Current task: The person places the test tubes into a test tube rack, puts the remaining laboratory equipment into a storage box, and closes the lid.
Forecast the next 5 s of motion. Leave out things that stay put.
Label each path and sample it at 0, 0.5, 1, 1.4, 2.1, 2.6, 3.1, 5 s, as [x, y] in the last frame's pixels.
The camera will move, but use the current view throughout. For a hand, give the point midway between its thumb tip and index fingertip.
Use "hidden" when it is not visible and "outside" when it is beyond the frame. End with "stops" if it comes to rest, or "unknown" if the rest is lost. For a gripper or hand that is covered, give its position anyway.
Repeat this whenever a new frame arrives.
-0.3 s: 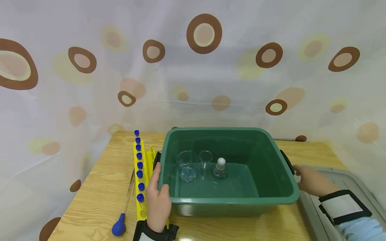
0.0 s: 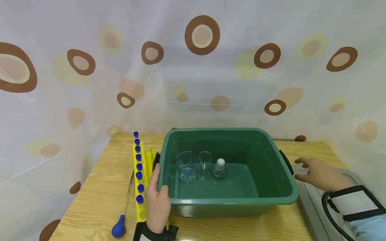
small glass beaker: [300, 171] [308, 154] [266, 148] [244, 153] [233, 163] [231, 166] [241, 167] [241, 167]
left hand: [167, 171] [167, 171] [168, 171] [168, 171] [169, 171] [168, 171] [169, 171] [108, 173]
right hand: [295, 168] [300, 148] [264, 145] [246, 154] [236, 161] [235, 165] [241, 157] [286, 191]

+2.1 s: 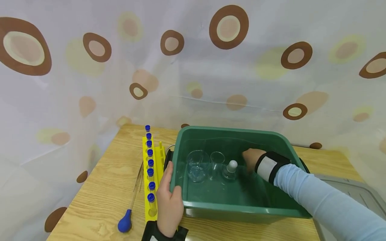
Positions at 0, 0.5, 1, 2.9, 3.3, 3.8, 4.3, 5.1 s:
small glass beaker: [247, 167] [245, 170] [258, 173] stops
glass pipette with blue bulb: [133, 202] [133, 202] [133, 202] [133, 202] [133, 200] [130, 201] [129, 197] [127, 188]
metal tweezers: [139, 177] [139, 177] [139, 177] [139, 177] [139, 177] [139, 177] [137, 173] [134, 165]
left hand: [180, 170] [180, 170] [180, 170] [118, 167] [139, 192] [138, 196] [136, 194] [135, 186]
right hand: [248, 165] [247, 169] [257, 162] [304, 203] stops

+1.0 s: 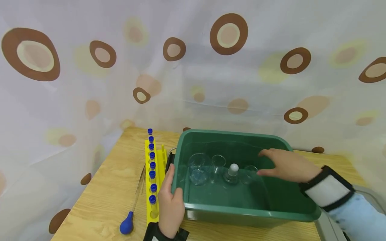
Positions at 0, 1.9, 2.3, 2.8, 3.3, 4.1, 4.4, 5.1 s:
glass pipette with blue bulb: [134, 204] [134, 204] [135, 201] [133, 202] [131, 198] [129, 189] [131, 184] [129, 188]
metal tweezers: [142, 179] [142, 179] [142, 179] [142, 179] [140, 175] [137, 167] [136, 156] [138, 166]
left hand: [181, 172] [121, 169] [141, 194] [140, 197] [138, 196] [138, 188] [139, 181] [135, 187]
right hand: [257, 165] [304, 206] stops

